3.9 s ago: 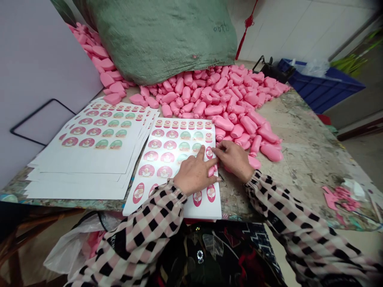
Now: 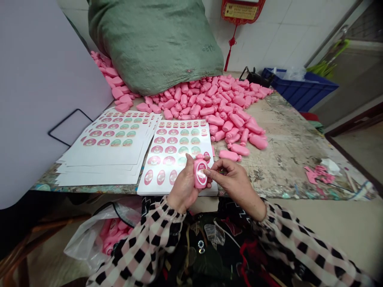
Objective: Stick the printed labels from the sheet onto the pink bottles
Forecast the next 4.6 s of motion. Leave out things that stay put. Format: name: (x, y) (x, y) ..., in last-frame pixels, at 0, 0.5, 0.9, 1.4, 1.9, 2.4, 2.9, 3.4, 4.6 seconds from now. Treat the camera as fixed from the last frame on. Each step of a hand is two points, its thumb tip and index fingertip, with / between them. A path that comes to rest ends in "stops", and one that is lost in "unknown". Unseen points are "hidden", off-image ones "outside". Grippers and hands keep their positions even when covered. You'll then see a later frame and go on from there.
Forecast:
pink plastic bottle: (200, 173) (199, 173) (200, 173) (201, 175) (194, 171) (204, 183) (190, 204) (126, 251) hidden
pink oval label: (202, 173) (201, 174) (201, 173) (201, 176) (195, 172) (204, 182) (190, 204) (125, 252) hidden
pink plastic bottle: (229, 155) (229, 155) (229, 155) (229, 155) (229, 155) (229, 155) (229, 155) (226, 154) (195, 166)
small thin metal pick: hidden hidden hidden hidden hidden (212, 167) (208, 191) hidden hidden
left hand: (191, 155)/(210, 159) (187, 155)/(207, 157) (186, 155)/(208, 158) (203, 162)/(206, 160) (200, 165)/(200, 162) (212, 198)/(210, 177) (194, 194)/(198, 190) (110, 231)/(106, 228) (201, 171)/(198, 171)
right hand: (207, 171)/(211, 174) (205, 172)/(210, 174) (206, 172)/(210, 174) (207, 171)/(211, 175) (221, 162)/(226, 165) (206, 169)/(208, 165) (199, 203)/(196, 177) (230, 163)/(227, 155) (215, 154)/(215, 154)

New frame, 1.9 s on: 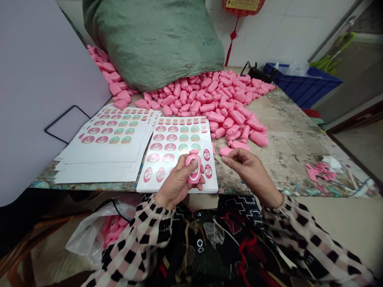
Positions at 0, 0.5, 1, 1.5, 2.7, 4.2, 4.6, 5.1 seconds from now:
pink plastic bottle: (193, 169) (203, 181) (189, 202) (126, 248) hidden hidden hidden hidden
pink oval label: (194, 170) (203, 180) (190, 202) (125, 249) hidden hidden hidden hidden
pink plastic bottle: (227, 151) (227, 151) (227, 151) (225, 152) (194, 164) hidden hidden hidden
small thin metal pick: hidden (212, 165) (207, 189) hidden hidden (218, 153) (217, 153) (218, 156)
left hand: (199, 163)/(199, 160) (211, 196)/(209, 175) (192, 192)/(197, 188) (109, 229)/(106, 225) (200, 169)/(197, 169) (203, 165)/(203, 151) stops
right hand: (220, 160)/(225, 162) (205, 167)/(207, 163) (198, 201)/(195, 175) (230, 161)/(226, 152) (215, 151)/(214, 152) (213, 153)/(214, 154) (212, 155)/(214, 158) (213, 156)/(214, 159)

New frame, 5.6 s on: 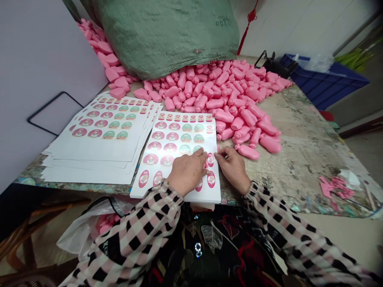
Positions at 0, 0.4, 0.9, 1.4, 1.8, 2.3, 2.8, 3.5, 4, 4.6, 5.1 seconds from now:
pink plastic bottle: hidden hidden hidden hidden hidden (192, 171) (197, 176) (199, 178) (196, 175) (202, 181) (128, 223)
pink oval label: (210, 159) (210, 159) (210, 159) (210, 159) (211, 159) (206, 169) (199, 176) (200, 179) (196, 176) (202, 181) (125, 224)
small thin metal pick: hidden hidden hidden hidden hidden hidden hidden hidden (229, 169) (216, 175) hidden
left hand: (207, 171)/(209, 155) (207, 171)/(208, 155) (207, 172)/(206, 153) (207, 172)/(206, 152) (208, 173)/(206, 154) (184, 148)/(200, 155) (183, 152)/(207, 159) (204, 163)/(209, 159) (200, 160)/(205, 156) (194, 161)/(210, 167) (136, 213)/(137, 201)
right hand: (217, 155)/(218, 158) (219, 157)/(219, 159) (215, 157)/(220, 160) (215, 158)/(219, 161) (217, 158)/(221, 162) (214, 168)/(219, 171) (205, 176)/(211, 177) (207, 176)/(211, 178) (218, 168)/(221, 172) (205, 175)/(215, 172) (245, 159)/(242, 151)

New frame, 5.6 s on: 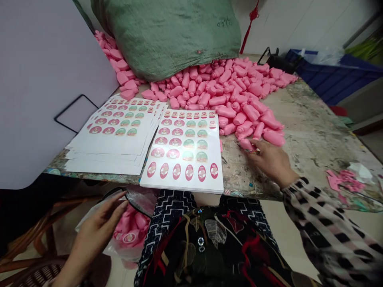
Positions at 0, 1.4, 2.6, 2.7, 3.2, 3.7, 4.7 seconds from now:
pink plastic bottle: (246, 144) (208, 178) (210, 177) (208, 176) stops
left hand: (127, 204)/(125, 194) (212, 182)/(211, 172) (213, 183)/(213, 166) (213, 183)/(212, 165) (214, 184)/(212, 164) (213, 183)/(211, 163) (210, 184)/(213, 167)
right hand: (246, 152)/(246, 144) (224, 164)/(223, 165) (222, 163)/(222, 165) (223, 164)/(223, 166) (222, 169)/(223, 172) (223, 174)/(223, 176) (218, 166)/(224, 170)

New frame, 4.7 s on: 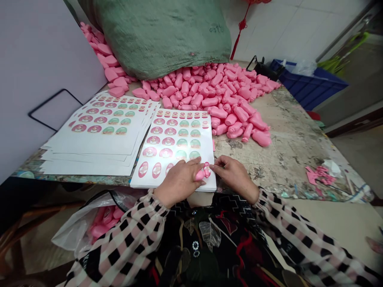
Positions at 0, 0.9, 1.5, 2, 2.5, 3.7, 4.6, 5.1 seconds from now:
pink plastic bottle: (201, 174) (202, 172) (202, 173) (199, 173) (184, 169) (196, 180) (197, 183) (167, 204)
pink oval label: (206, 168) (206, 168) (206, 168) (208, 169) (215, 166) (197, 181) (198, 184) (167, 207)
small thin metal pick: hidden hidden hidden hidden hidden hidden (229, 168) (213, 165)
left hand: (204, 183)/(206, 166) (203, 185)/(206, 160) (204, 187)/(206, 160) (200, 185)/(201, 155) (196, 169)/(194, 157) (183, 161)/(204, 165) (212, 189)/(207, 183) (176, 197)/(179, 195)
right hand: (211, 165)/(217, 169) (213, 166)/(216, 170) (213, 167)/(215, 171) (216, 169)/(216, 173) (221, 166)/(223, 169) (204, 181)/(207, 184) (219, 174)/(222, 167) (207, 165)/(207, 166)

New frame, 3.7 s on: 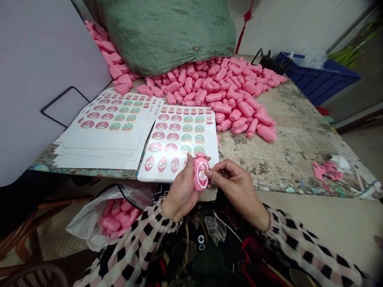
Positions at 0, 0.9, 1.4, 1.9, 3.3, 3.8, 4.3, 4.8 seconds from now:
pink plastic bottle: (201, 173) (202, 175) (173, 195) (126, 234) hidden hidden hidden hidden
pink oval label: (202, 174) (203, 176) (173, 198) (125, 234) hidden hidden hidden hidden
pink plastic bottle: (226, 125) (226, 125) (226, 125) (220, 128) (191, 169) stops
small thin metal pick: hidden (234, 161) (218, 159) hidden hidden hidden hidden hidden
left hand: (188, 154)/(209, 159) (217, 181)/(212, 175) (182, 189)/(184, 187) unknown
right hand: (210, 173)/(212, 176) (224, 167)/(226, 161) (212, 159)/(212, 160) (222, 130)/(219, 128) (209, 159)/(209, 159) stops

